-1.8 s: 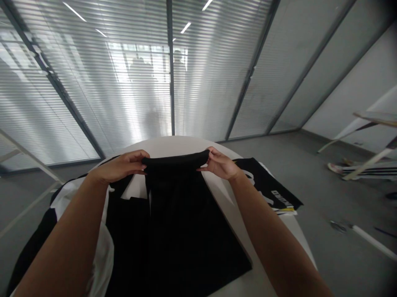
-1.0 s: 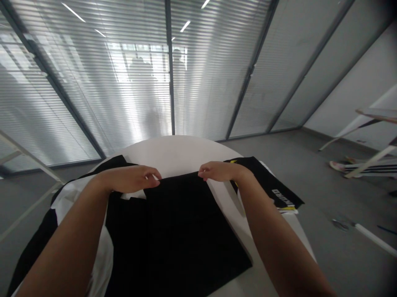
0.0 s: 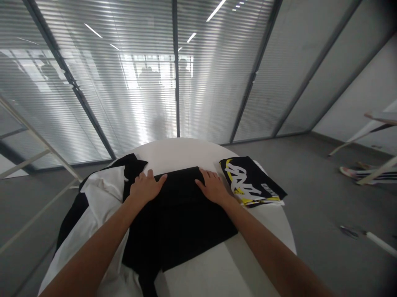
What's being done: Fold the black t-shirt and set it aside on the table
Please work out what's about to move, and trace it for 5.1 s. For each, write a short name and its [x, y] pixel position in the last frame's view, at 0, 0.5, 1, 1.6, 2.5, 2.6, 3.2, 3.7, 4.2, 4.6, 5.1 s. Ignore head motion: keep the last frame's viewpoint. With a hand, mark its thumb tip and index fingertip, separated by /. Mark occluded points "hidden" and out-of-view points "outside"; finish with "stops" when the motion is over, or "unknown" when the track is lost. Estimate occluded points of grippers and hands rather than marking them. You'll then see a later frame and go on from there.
plain black t-shirt: [187, 210] [187, 211] [188, 210] [187, 209] [186, 201] [185, 198] [186, 186] [186, 204] [185, 208] [185, 208] [188, 212]
left hand: [167, 176]/[153, 172] [169, 191]/[163, 175] [169, 190]/[162, 178] [162, 180]/[156, 182] [161, 176]/[161, 170] [160, 175]/[161, 169] [158, 177]/[158, 174] [154, 193]/[158, 199] [178, 198]/[180, 185] [172, 195]/[171, 180] [171, 192]/[170, 186]
right hand: [196, 181]/[200, 168] [204, 198]/[197, 177] [215, 185]/[202, 180] [202, 186]/[203, 172] [209, 180]/[205, 171] [211, 179]/[208, 169] [214, 174]/[214, 168] [215, 183]/[210, 178] [209, 176]/[206, 173] [186, 200]/[185, 184] [202, 190]/[206, 187]

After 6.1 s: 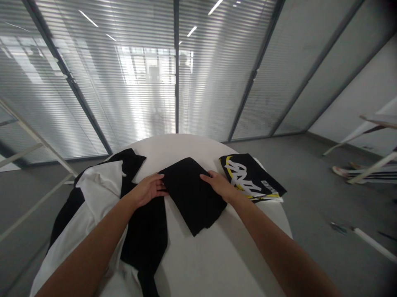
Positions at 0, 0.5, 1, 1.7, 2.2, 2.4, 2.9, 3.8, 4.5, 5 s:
plain black t-shirt: [194, 194] [186, 206] [181, 205] [244, 160] [255, 173] [252, 176] [249, 179] [267, 186] stops
white t-shirt: [88, 219] [88, 219] [88, 219] [88, 219] [88, 219] [88, 219] [88, 219] [93, 246] [90, 256] [114, 244]
left hand: [165, 177]/[169, 179] [169, 181]/[172, 176] [166, 177]/[172, 178] [170, 182]/[174, 186] [170, 184]/[173, 186] [170, 184]/[173, 186] [172, 185]/[173, 186] [110, 202]/[112, 201] [175, 217]/[176, 221] [117, 182]/[115, 181]
right hand: [200, 176]/[200, 178] [196, 177]/[197, 183] [190, 182]/[186, 174] [255, 143]/[250, 138] [253, 156]/[249, 154] [253, 158]/[250, 157] [252, 167]/[250, 158] [194, 207]/[188, 199] [197, 200]/[190, 194] [198, 202]/[190, 197]

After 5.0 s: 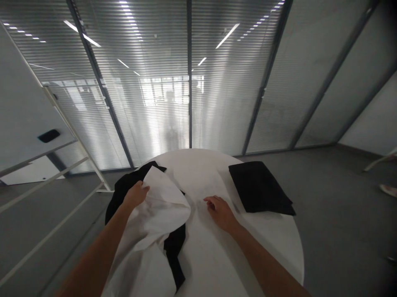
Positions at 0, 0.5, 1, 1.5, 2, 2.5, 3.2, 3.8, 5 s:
white t-shirt: [148, 231] [151, 231] [150, 237] [167, 235] [170, 214] [173, 210] [177, 220] [179, 216] hidden
left hand: [148, 186]/[146, 185] [189, 176]/[190, 176] [217, 223]/[223, 220] [173, 221]/[176, 210] [154, 198]/[148, 205] [181, 169]/[176, 173] [159, 192]/[158, 198] [172, 168]/[164, 166] unknown
right hand: [211, 205]/[204, 201] [209, 197]/[205, 191] [195, 187]/[192, 188] [197, 184]/[195, 187] [229, 158]/[227, 160] [239, 168]/[240, 162] [208, 177]/[208, 182] [189, 155]/[195, 163] unknown

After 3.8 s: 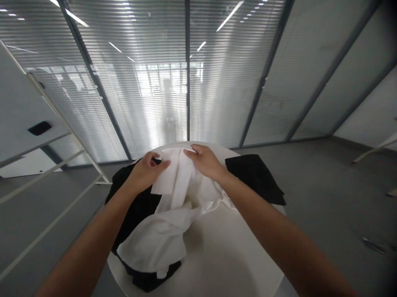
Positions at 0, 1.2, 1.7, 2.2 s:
white t-shirt: [174, 210] hidden [189, 186] [198, 214]

